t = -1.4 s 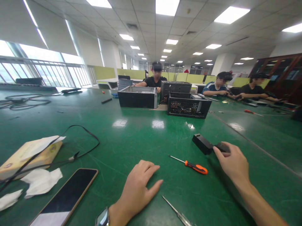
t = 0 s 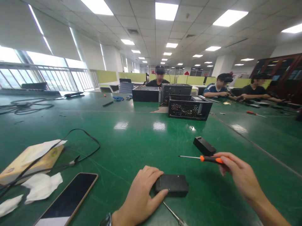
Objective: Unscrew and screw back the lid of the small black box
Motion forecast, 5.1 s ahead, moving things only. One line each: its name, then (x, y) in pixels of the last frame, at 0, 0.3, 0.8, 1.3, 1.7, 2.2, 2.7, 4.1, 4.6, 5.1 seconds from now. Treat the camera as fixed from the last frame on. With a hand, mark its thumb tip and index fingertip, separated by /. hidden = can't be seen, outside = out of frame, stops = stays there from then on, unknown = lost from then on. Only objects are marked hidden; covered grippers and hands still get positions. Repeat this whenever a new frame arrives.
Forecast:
orange and black screwdriver: (208, 159) (206, 169) (206, 167) (191, 160) (186, 165) (186, 171) (196, 163) stops
clear-handled tester screwdriver: (181, 222) (181, 222) (181, 222) (181, 222) (181, 222) (181, 222) (181, 222) (188, 212) (180, 208) (184, 225)
right hand: (221, 157)/(213, 157) (217, 161)/(212, 165) (216, 159)/(210, 158) (194, 156)/(188, 151) (189, 154)/(187, 156) (189, 166)/(186, 163) (200, 165)/(202, 165) (195, 225)/outside (176, 222)/outside unknown

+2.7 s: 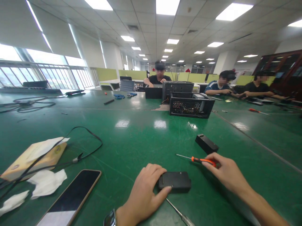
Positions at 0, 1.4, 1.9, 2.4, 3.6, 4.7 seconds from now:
small black box: (207, 144) (207, 144) (207, 144) (207, 144) (207, 144) (173, 176)
small black box: (175, 181) (178, 183) (177, 182) (175, 184) (231, 148) (228, 149)
clear-handled tester screwdriver: (184, 218) (191, 208) (183, 204) (186, 220) stops
left hand: (169, 188)/(168, 175) (169, 187)/(168, 175) (169, 187)/(168, 174) (170, 188)/(168, 175) (164, 180)/(163, 165) (165, 183)/(164, 165)
right hand: (202, 162)/(204, 162) (198, 221)/outside (179, 217)/outside unknown

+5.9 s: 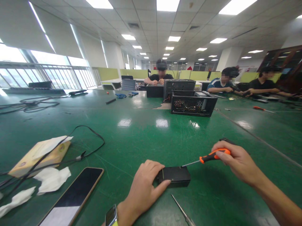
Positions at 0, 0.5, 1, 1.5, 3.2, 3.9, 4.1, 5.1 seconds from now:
small black box: (174, 176) (174, 176) (174, 176) (174, 176) (174, 176) (174, 176) (174, 176) (206, 142)
small black box: (227, 141) (227, 141) (227, 141) (227, 141) (227, 141) (227, 141) (227, 141) (234, 149)
orange and black screwdriver: (208, 158) (191, 151) (188, 159) (186, 161) (200, 172) stops
clear-handled tester screwdriver: (187, 218) (187, 218) (187, 218) (187, 218) (195, 204) (192, 221) stops
left hand: (168, 181)/(166, 169) (168, 182)/(166, 170) (168, 183)/(166, 171) (168, 183)/(166, 171) (168, 180)/(166, 170) (168, 182)/(166, 170) (168, 182)/(166, 169) (163, 177)/(164, 164)
right hand: (215, 151)/(212, 154) (194, 147)/(189, 145) (188, 144)/(194, 155) (188, 153)/(188, 155) (196, 209)/(209, 225) outside (192, 188)/(196, 187) (228, 148)/(239, 144)

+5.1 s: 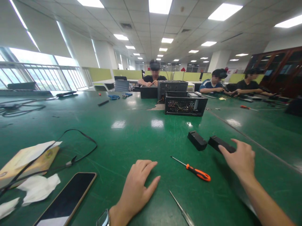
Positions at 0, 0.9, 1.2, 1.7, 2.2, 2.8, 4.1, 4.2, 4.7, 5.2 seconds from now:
small black box: (221, 146) (164, 172) stops
orange and black screwdriver: (193, 169) (192, 169) (203, 153) (197, 155) (180, 148) (176, 151) (173, 160) (174, 160) (188, 161) (180, 174)
clear-handled tester screwdriver: (185, 216) (185, 216) (185, 216) (185, 216) (185, 216) (185, 216) (185, 216) (185, 216) (185, 216) (186, 206)
right hand: (217, 145)/(227, 141) (195, 180)/(193, 168) (211, 149)/(207, 148) (205, 151)/(202, 150) (181, 143)/(179, 137) (180, 136)/(179, 140) (173, 153)/(175, 147) (174, 153)/(174, 147) (193, 162)/(197, 163) (188, 213)/(200, 224)

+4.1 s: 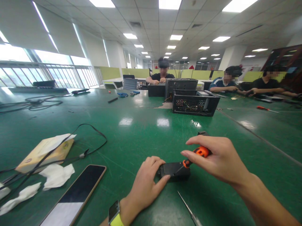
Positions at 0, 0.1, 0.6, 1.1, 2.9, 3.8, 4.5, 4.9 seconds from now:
small black box: (203, 134) (203, 134) (203, 134) (203, 134) (203, 134) (203, 134) (192, 144) (168, 171)
small black box: (175, 171) (175, 172) (175, 170) (174, 172) (174, 171) (235, 147) (236, 150) (236, 150)
orange and black screwdriver: (190, 161) (190, 160) (199, 162) (207, 161) stops
clear-handled tester screwdriver: (194, 217) (194, 217) (194, 217) (196, 209) (193, 217) stops
left hand: (168, 177)/(167, 167) (168, 177)/(167, 167) (168, 175)/(167, 166) (168, 174)/(167, 166) (169, 176)/(167, 166) (165, 173)/(164, 157) (165, 173)/(162, 153) (167, 175)/(166, 161)
right hand: (185, 152)/(187, 147) (186, 153)/(186, 147) (204, 164)/(208, 166) (198, 217)/outside unknown

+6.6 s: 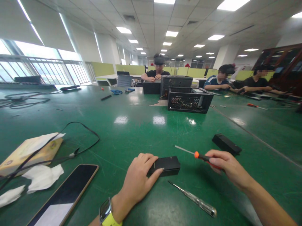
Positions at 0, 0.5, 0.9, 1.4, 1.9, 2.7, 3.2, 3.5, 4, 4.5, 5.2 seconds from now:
orange and black screwdriver: (202, 157) (201, 172) (198, 171) (198, 171) (198, 171) (206, 157) (200, 159) (198, 155) (182, 145) (179, 149) (177, 150)
clear-handled tester screwdriver: (195, 199) (195, 199) (195, 199) (194, 195) (194, 191) (190, 210) stops
right hand: (207, 157)/(204, 163) (208, 175)/(205, 177) (196, 181)/(200, 180) (197, 203)/(205, 202) (198, 199)/(203, 194) (207, 162)/(203, 162) (202, 155)/(200, 160) (200, 152)/(198, 157) (177, 139)/(178, 135) (179, 138)/(183, 144) (177, 146)/(177, 144)

